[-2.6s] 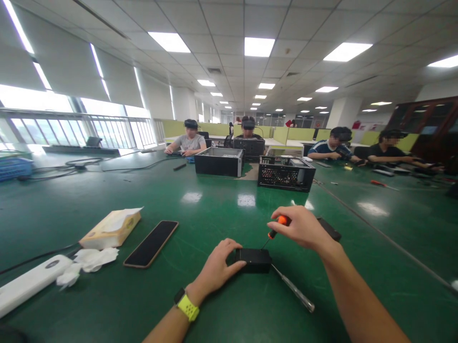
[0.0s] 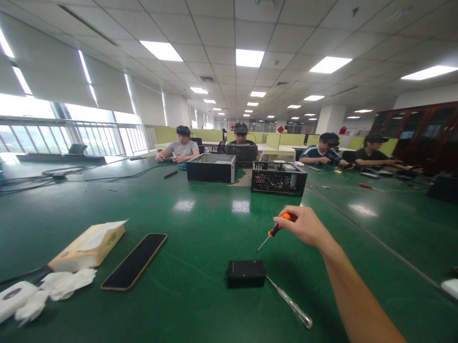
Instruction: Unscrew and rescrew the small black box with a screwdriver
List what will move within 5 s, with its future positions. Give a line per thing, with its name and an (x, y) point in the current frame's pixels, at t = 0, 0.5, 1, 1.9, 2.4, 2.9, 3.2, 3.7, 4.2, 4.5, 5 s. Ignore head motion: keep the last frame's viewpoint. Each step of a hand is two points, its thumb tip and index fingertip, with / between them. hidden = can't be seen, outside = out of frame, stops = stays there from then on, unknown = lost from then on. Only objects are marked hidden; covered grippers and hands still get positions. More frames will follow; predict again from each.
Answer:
orange and black screwdriver: (276, 229) (274, 229) (269, 234) (269, 239) (265, 235) (263, 244) (259, 246) (258, 245) (255, 246) (256, 246) (260, 251)
right hand: (275, 218)/(280, 224) (274, 220)/(277, 224) (268, 224)/(271, 227) (264, 229)/(264, 224) (266, 231)/(262, 223) (259, 230)/(266, 237) (257, 230)/(263, 238) (259, 235)/(258, 235) (261, 242)/(250, 229) (259, 241)/(252, 229) (260, 242)/(254, 228)

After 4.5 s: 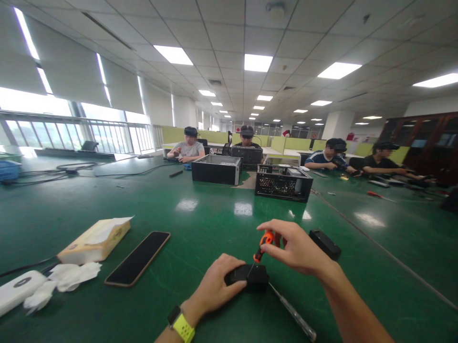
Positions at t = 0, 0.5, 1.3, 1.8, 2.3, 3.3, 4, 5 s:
orange and black screwdriver: (260, 252) (265, 256) (276, 250) (277, 258) stops
clear-handled tester screwdriver: (292, 311) (292, 311) (292, 311) (295, 313) (283, 287) (289, 284) (276, 296) (291, 281)
right hand: (264, 246)/(257, 234) (265, 248)/(259, 233) (284, 249)/(284, 249) (277, 292)/(288, 292) (282, 289)/(286, 294) (286, 286)/(291, 292) (276, 295)/(277, 301) (288, 279)/(285, 286)

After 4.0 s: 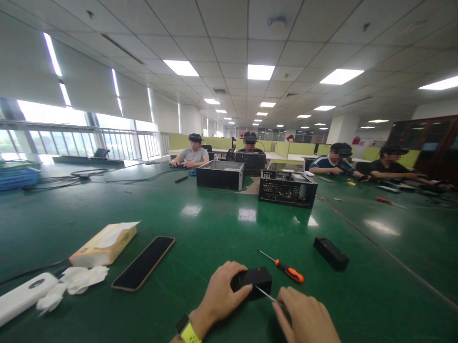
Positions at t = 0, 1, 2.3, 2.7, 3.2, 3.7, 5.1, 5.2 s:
clear-handled tester screwdriver: (280, 304) (295, 288) (283, 286) (280, 286) (284, 288) (274, 283) hidden hidden
small black box: (252, 283) (253, 282) (252, 283) (252, 285) (254, 289) (252, 283) (258, 290) (273, 272)
left hand: (250, 287)/(249, 275) (251, 286)/(248, 275) (250, 292)/(251, 278) (251, 293)/(251, 277) (249, 297)/(252, 275) (248, 288)/(249, 273) (252, 300)/(250, 273) (246, 275)/(244, 263)
right hand: (281, 305)/(282, 310) (292, 287)/(290, 295) (277, 287)/(278, 293) (280, 287)/(272, 285) (279, 286)/(280, 296) (276, 287)/(272, 290) (263, 306)/(261, 286) (276, 282)/(275, 267)

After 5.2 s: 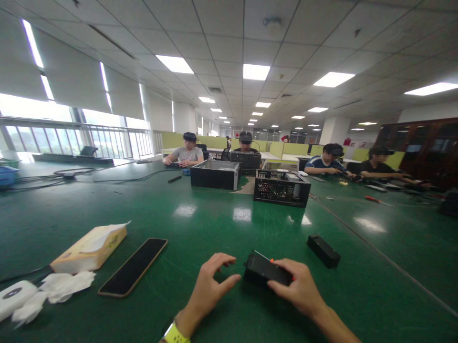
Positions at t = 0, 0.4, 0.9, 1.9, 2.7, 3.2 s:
small black box: (267, 272) (357, 256) stops
small black box: (323, 251) (323, 251) (323, 251) (300, 250) (248, 296) (248, 296)
left hand: (240, 277)/(238, 264) (235, 269)/(235, 270) (236, 271)/(235, 270) (238, 275)/(239, 266) (251, 314)/(247, 290) (245, 304)/(248, 285)
right hand: (270, 282)/(269, 267) (358, 250)/(374, 259) (354, 251)/(363, 254) (301, 252)/(304, 251) (250, 306)/(249, 294) (263, 277)/(260, 268)

